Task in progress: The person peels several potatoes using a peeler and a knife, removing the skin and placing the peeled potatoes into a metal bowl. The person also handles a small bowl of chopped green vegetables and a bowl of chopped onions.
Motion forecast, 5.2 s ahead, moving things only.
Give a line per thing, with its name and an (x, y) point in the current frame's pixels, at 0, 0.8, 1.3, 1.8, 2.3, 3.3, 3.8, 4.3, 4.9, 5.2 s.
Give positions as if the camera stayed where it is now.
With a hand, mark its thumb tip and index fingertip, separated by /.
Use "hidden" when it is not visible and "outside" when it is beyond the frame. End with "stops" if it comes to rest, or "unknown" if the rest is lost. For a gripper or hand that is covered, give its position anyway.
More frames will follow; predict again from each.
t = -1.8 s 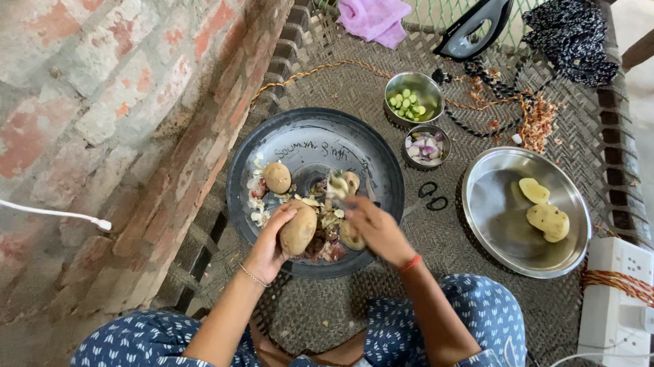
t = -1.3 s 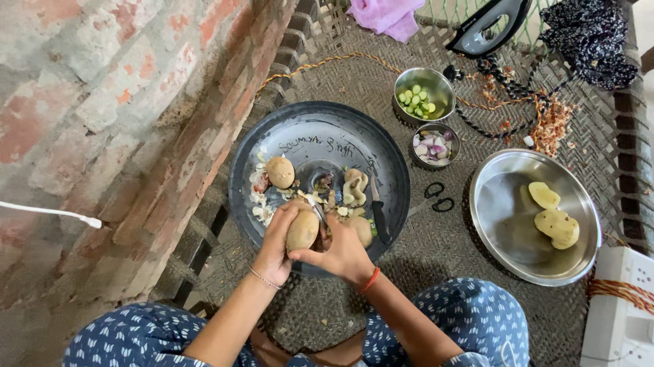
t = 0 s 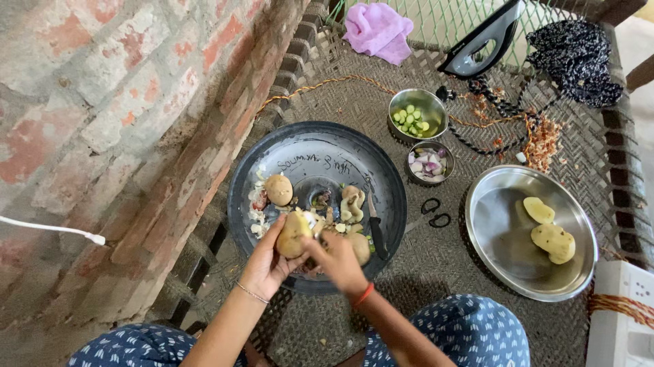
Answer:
metal peeler with yellow handle: (318, 233) (303, 254) (322, 236) (295, 259) (321, 229) (319, 231) (299, 245) (315, 231) (321, 230) (309, 234)
left hand: (279, 218)/(296, 223) (275, 218)/(291, 224) (289, 223)/(293, 222) (276, 219)/(282, 219) (283, 222)/(300, 228) (289, 223)/(305, 229) (276, 218)/(286, 218) (285, 219)/(292, 213) (276, 219)/(287, 219) (277, 225)/(287, 223)
right hand: (306, 240)/(307, 245) (289, 259)/(308, 250) (293, 270)/(326, 241) (285, 264)/(303, 259) (296, 266)/(324, 236) (290, 277)/(325, 237) (286, 256)/(309, 250) (289, 271)/(325, 243) (296, 257)/(323, 245) (285, 281)/(311, 239)

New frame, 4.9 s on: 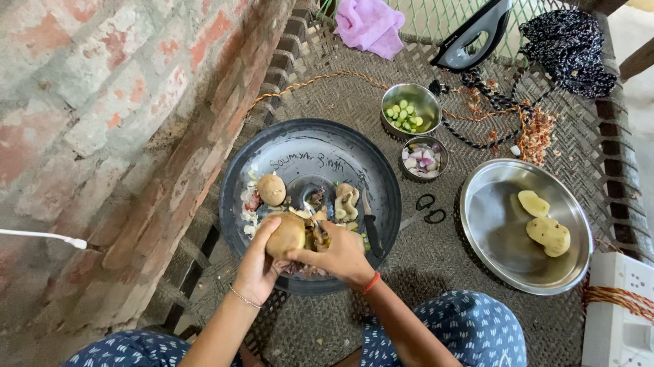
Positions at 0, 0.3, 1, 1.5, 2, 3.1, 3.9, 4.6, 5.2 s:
large oval potato: (285, 236) (281, 246) (271, 240) (274, 239) (282, 243) (290, 241) (281, 245) (278, 241) (281, 252)
metal peeler with yellow handle: (317, 229) (304, 235) (282, 268) (319, 221) (306, 228) (309, 230) (299, 240) (289, 248) (296, 237)
left hand: (270, 220)/(282, 220) (271, 227)/(282, 224) (252, 220)/(265, 218) (253, 216)/(277, 215) (267, 222)/(281, 219) (274, 222)/(291, 218) (260, 233)/(280, 222) (261, 221)/(280, 226) (272, 219)/(287, 224)
right hand: (292, 258)/(319, 244) (281, 282)/(306, 239) (278, 272)/(296, 264) (322, 227)/(336, 232) (286, 264)/(313, 241) (285, 267)/(296, 256) (274, 275)/(297, 234) (275, 265)/(293, 253) (276, 285)/(304, 234)

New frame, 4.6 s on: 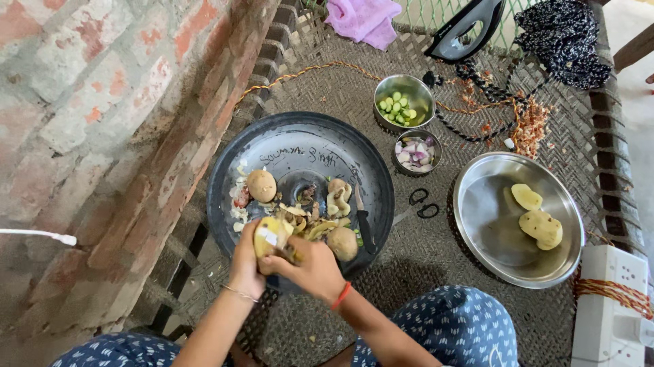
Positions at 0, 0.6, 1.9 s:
metal peeler with yellow handle: (282, 247) (289, 235) (276, 262)
right hand: (268, 263)/(286, 252) (268, 285)/(297, 232) (271, 273)/(282, 252)

